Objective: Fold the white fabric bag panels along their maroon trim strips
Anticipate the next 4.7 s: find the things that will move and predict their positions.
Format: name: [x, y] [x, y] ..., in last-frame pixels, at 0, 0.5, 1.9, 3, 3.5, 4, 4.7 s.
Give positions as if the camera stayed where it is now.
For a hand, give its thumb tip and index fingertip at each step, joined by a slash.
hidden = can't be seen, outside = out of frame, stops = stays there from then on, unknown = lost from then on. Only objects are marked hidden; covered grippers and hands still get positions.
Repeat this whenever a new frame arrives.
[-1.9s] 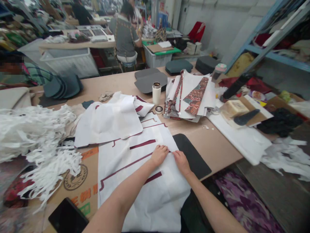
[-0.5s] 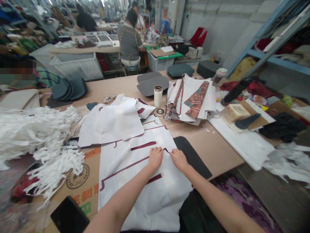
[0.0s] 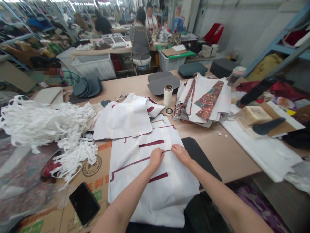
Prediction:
white fabric bag panel with maroon trim: [154, 184] [154, 184] [154, 190] [151, 192] [154, 191] stops
left hand: [164, 154]/[165, 152] [164, 158]/[165, 155] [130, 168]/[131, 165] [127, 173]/[129, 171] [119, 173]/[122, 172] [114, 178]/[116, 176] [115, 181]/[118, 178]
right hand: [174, 151]/[171, 151] [170, 156]/[166, 154] [140, 164]/[138, 162] [141, 168]/[137, 168] [128, 172]/[125, 171] [122, 169]/[122, 170] [119, 176]/[117, 175]

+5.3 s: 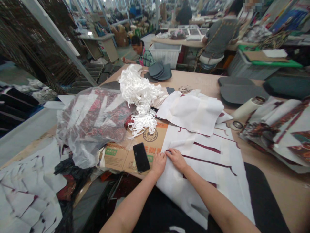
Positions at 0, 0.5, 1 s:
left hand: [164, 158]/[166, 154] [161, 158]/[161, 158] [166, 155]/[167, 154]

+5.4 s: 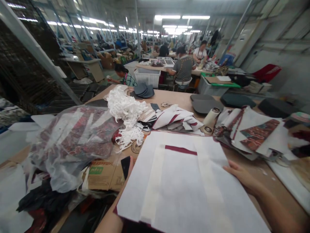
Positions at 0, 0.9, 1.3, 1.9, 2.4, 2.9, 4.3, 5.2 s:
left hand: [135, 156]/[147, 158] [174, 172]/[176, 166] [208, 173]/[210, 174] [208, 171]/[210, 169] [211, 172]/[212, 173] [210, 172]/[213, 174] [209, 172]/[210, 173] [202, 167]/[202, 167]
right hand: [221, 167]/[215, 161] [212, 173]/[211, 173] [214, 174]/[210, 172] [212, 174]/[207, 171] [218, 180]/[213, 175] [217, 178]/[213, 176] [217, 181]/[211, 176] [208, 168]/[206, 168]

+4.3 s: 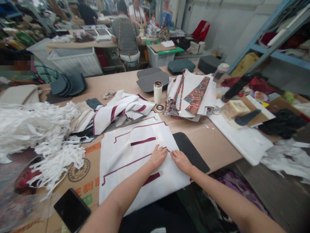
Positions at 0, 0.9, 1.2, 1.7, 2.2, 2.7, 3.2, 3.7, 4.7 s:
left hand: [166, 154]/[168, 153] [160, 151]/[161, 150] [161, 153]/[162, 153] [158, 155]/[159, 154] [152, 155]/[154, 154] [153, 155]/[155, 154] [154, 154]/[156, 154] [155, 156]/[156, 156] [147, 158]/[149, 157]
right hand: [174, 158]/[169, 155] [166, 149]/[164, 150] [165, 150]/[164, 151] [165, 153]/[162, 152] [162, 154]/[159, 152] [160, 154]/[157, 153] [160, 154]/[157, 153] [160, 155]/[157, 154] [164, 151]/[161, 150]

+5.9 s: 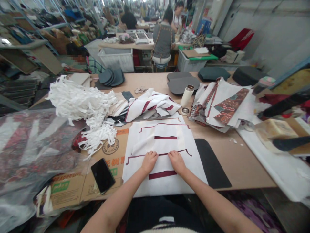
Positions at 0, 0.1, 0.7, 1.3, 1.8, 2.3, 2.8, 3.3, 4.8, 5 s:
left hand: [157, 158]/[159, 157] [155, 158]/[157, 157] [152, 160]/[154, 156] [150, 160]/[152, 157] [142, 158]/[143, 157] [140, 158]/[143, 158] [140, 160]/[141, 160] [138, 161]/[140, 161] [162, 160]/[163, 155] [166, 158]/[167, 154]
right hand: [170, 156]/[167, 155] [167, 157]/[164, 155] [160, 160]/[156, 156] [157, 160]/[153, 157] [149, 157]/[147, 156] [147, 156]/[146, 158] [149, 161]/[147, 160] [150, 161]/[148, 160] [176, 155]/[172, 152] [179, 152]/[176, 152]

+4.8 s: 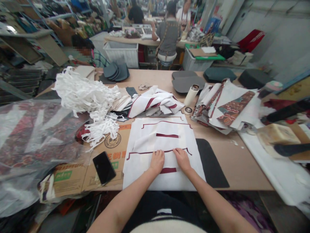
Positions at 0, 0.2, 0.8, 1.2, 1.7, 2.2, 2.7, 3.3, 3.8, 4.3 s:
left hand: [162, 157]/[164, 152] [167, 155]/[168, 151] [171, 150]/[171, 151] [169, 151]/[172, 151] [171, 152]/[172, 152] [171, 154]/[172, 153] [175, 153]/[176, 152] [174, 154]/[174, 154] [184, 149]/[183, 149] [184, 149]/[184, 149]
right hand: [176, 153]/[173, 150] [179, 150]/[177, 150] [176, 148]/[176, 149] [174, 149]/[174, 149] [175, 152]/[173, 151] [176, 153]/[173, 152] [182, 152]/[179, 151] [184, 151]/[181, 150] [188, 150]/[186, 149] [188, 149]/[187, 149]

